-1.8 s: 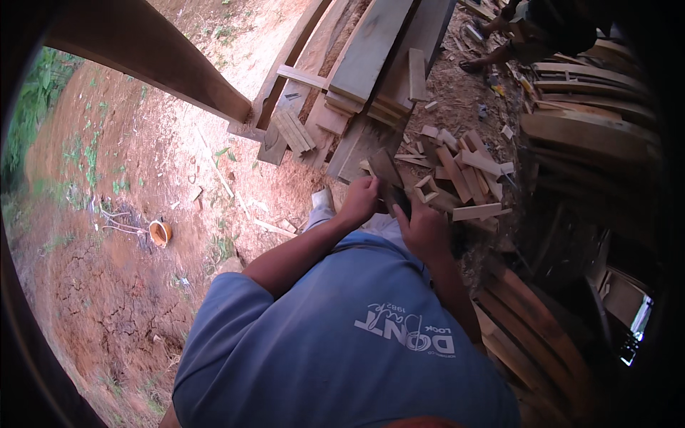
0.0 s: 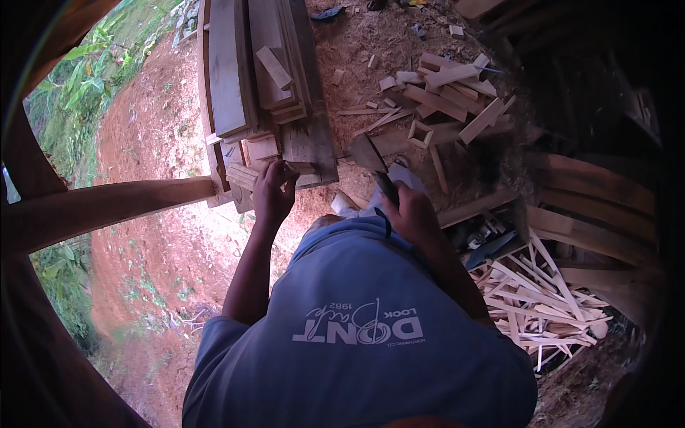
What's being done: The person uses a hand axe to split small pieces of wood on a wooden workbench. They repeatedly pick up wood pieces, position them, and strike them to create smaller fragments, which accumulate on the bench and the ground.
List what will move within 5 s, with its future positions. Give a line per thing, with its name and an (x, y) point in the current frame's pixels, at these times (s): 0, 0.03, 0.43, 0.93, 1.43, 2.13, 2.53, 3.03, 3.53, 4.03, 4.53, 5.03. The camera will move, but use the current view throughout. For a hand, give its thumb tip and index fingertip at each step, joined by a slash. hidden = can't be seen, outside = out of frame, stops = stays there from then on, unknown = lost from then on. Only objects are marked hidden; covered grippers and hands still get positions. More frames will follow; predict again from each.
hand axe with dark handle: (378, 173) (378, 173) (368, 164) (401, 159) (406, 154) (384, 156) (413, 162) (468, 219) (449, 216) (457, 210) (463, 199) (432, 168)
longer wooden slat: (300, 168) (300, 168) (321, 167) (359, 167) (371, 162) (406, 146) (406, 146) (406, 146) (406, 146) (406, 149) (454, 165) (385, 155)
short wooden slat: hidden hidden (286, 162) (275, 190) (271, 196) (256, 126) (308, 175) (389, 203) (405, 153) (399, 148) (443, 140) (339, 134)
left hand: (295, 175)/(285, 164) (295, 176)/(285, 163) (298, 173)/(287, 157) (293, 210)/(287, 171) (292, 217)/(283, 175) (264, 137)/(260, 136) (314, 184)/(308, 184) (392, 213)/(380, 207) (411, 161)/(400, 156) (408, 154)/(397, 150) (459, 163)/(456, 146) (376, 161)/(372, 137)
right hand: (382, 196)/(391, 194) (381, 196)/(391, 194) (362, 197)/(380, 185) (369, 199)/(383, 184) (368, 200)/(386, 182) (364, 157)/(367, 158) (400, 157)/(401, 163) (464, 211)/(461, 216) (440, 218)/(441, 223) (445, 216)/(448, 217) (465, 189)/(455, 184) (406, 167)/(401, 169)

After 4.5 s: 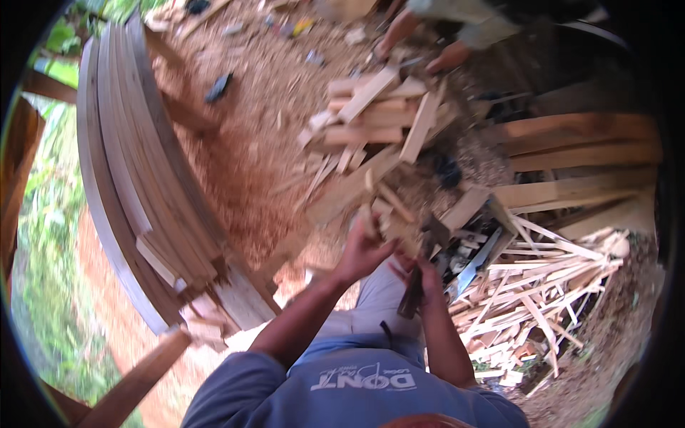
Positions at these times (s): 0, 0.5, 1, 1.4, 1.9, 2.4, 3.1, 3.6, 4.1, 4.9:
hand axe with dark handle: (422, 262) (354, 305) (284, 314) (285, 353) (295, 358) (306, 345) (300, 331) (292, 328) (285, 326) (299, 300)
longer wooden slat: (394, 246) (291, 332) (229, 342) (233, 370) (242, 378) (247, 371) (255, 378) (252, 374) (253, 368) (221, 334)
short wooden slat: (369, 221) (237, 333) (193, 351) (199, 372) (209, 378) (212, 370) (228, 391) (229, 388) (233, 379) hidden
left hand: (398, 241)/(389, 220) (286, 339)/(267, 325) (207, 367)/(197, 343) (210, 388)/(200, 360) (222, 393)/(203, 365) (224, 383)/(205, 355) (248, 398)/(224, 385) (248, 393)/(222, 381) (250, 384)/(227, 373) (231, 333)/(217, 324)
right hand: (419, 252)/(408, 247) (324, 321)/(323, 313) (256, 329)/(259, 317) (263, 362)/(272, 347) (274, 369)/(282, 352) (281, 359)/(292, 344) (286, 349)/(291, 333) (280, 343)/(283, 331) (275, 339)/(278, 332) (288, 317)/(301, 316)

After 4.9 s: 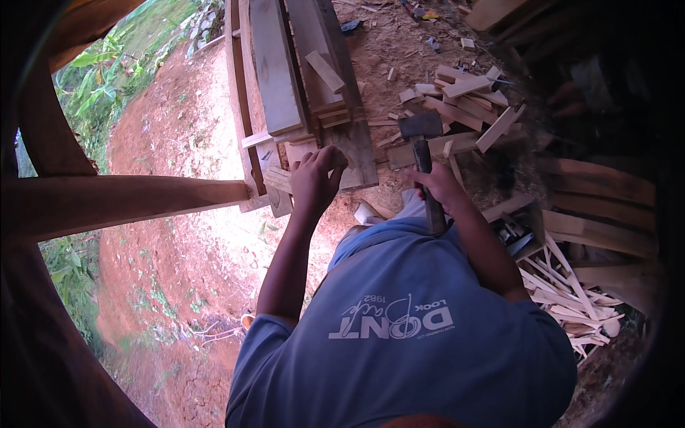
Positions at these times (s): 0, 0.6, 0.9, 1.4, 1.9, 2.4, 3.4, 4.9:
hand axe with dark handle: (424, 158) (374, 169) (369, 167) (364, 174) (369, 164) (367, 161) (405, 162) (370, 154)
longer wooden slat: (336, 160) (344, 167) (347, 169) (351, 171) (355, 174) (356, 171) (348, 175) (355, 163)
short wooden slat: hidden hidden hidden hidden hidden (342, 164) (333, 175) (343, 158)
left hand: (342, 167)/(335, 153) (349, 170)/(341, 155) (347, 171)/(338, 156) (346, 174)/(338, 164) stops
right hand: (407, 170)/(412, 177) (385, 192)/(398, 194) (379, 191)/(394, 189) (375, 197)/(392, 192) (380, 192)/(395, 186) (376, 188)/(392, 182) (409, 192)/(420, 195) (384, 189)/(393, 182)

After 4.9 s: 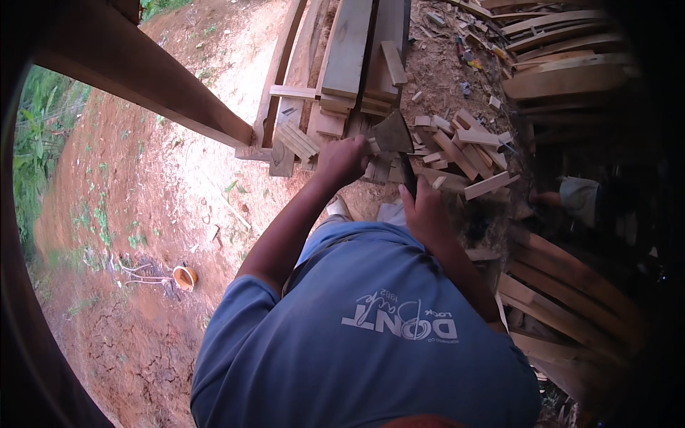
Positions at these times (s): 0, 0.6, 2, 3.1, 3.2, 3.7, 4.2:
hand axe with dark handle: (402, 153) (414, 142) (413, 144) (427, 136) (415, 148) (416, 142) (422, 154)
longer wooden slat: (376, 155) (377, 153) (376, 152) (374, 152) (376, 153) (375, 152) (362, 157)
short wooden slat: (367, 147) (367, 145) (367, 146) (366, 147) (367, 147) (367, 147) (353, 159)
right hand: (403, 188)/(411, 187) (409, 180)/(419, 176) (410, 181)/(422, 181) (418, 175)/(428, 175) (408, 181)/(419, 180) (409, 177)/(419, 178) (424, 186)/(429, 188)

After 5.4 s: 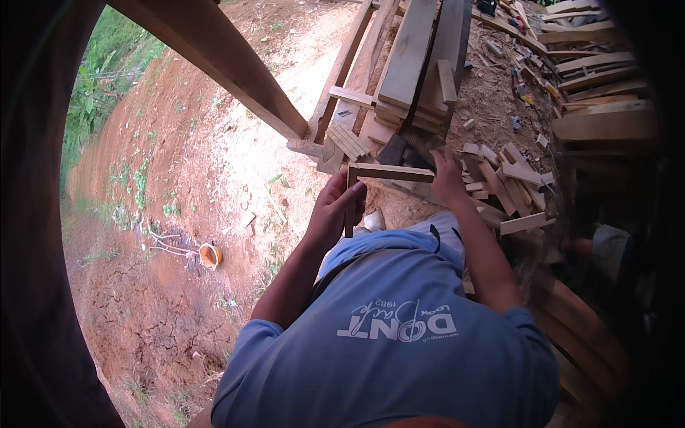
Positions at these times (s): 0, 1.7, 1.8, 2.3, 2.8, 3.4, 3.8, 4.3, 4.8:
hand axe with dark handle: (415, 160) (435, 164) stops
longer wooden slat: (393, 172) (461, 202) (461, 201) (456, 197) (438, 214) (434, 230) (437, 233) (483, 202) (509, 179)
short wooden slat: (350, 201) (428, 189) (428, 189) (424, 183) (421, 206) (425, 227) (426, 229) (457, 178) (453, 169)
left hand: (358, 184)/(362, 176) (436, 210)/(444, 174) (436, 209)/(444, 173) (433, 200)/(438, 172) (429, 216)/(423, 209) (429, 238)/(425, 230) (432, 239)/(428, 233) (448, 196)/(475, 167) (466, 169)/(455, 166)
right hand: (428, 171)/(433, 151) (454, 223)/(470, 194) (453, 222)/(469, 194) (450, 216)/(459, 195) (437, 223)/(449, 215) (431, 246)/(444, 243) (433, 247)/(446, 244) (478, 216)/(496, 191) (507, 197)/(517, 171)

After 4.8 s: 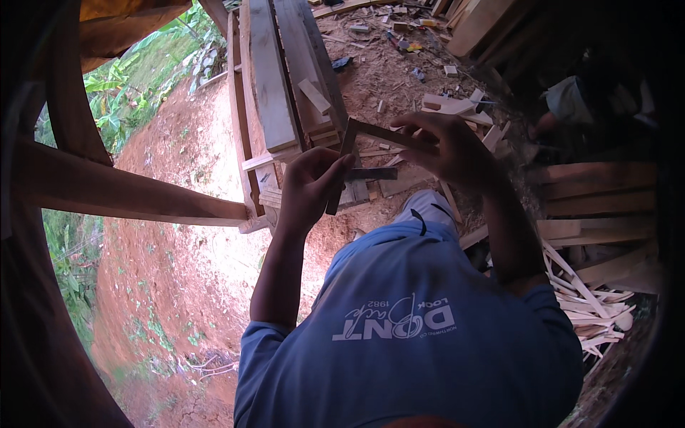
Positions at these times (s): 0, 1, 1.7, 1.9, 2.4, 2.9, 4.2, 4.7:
longer wooden slat: (394, 137) (385, 159) (384, 165) (384, 164) (395, 151) (377, 104) (367, 108) (359, 108)
short wooden slat: (340, 169) (353, 171) (344, 161) (343, 161) (350, 177) (362, 161) stops
left hand: (351, 161)/(346, 164) (355, 182)/(356, 173) (363, 176)/(363, 147) (361, 174)/(363, 144) (372, 192)/(365, 163) (371, 164)/(367, 146) (362, 167)/(362, 151) (361, 168)/(357, 152)
right hand: (402, 154)/(396, 125) (402, 175)/(398, 157) (396, 180)/(395, 150) (397, 178)/(394, 147) (408, 155)/(405, 129) (402, 155)/(401, 140) (393, 158)/(397, 146) (389, 151)/(391, 143)

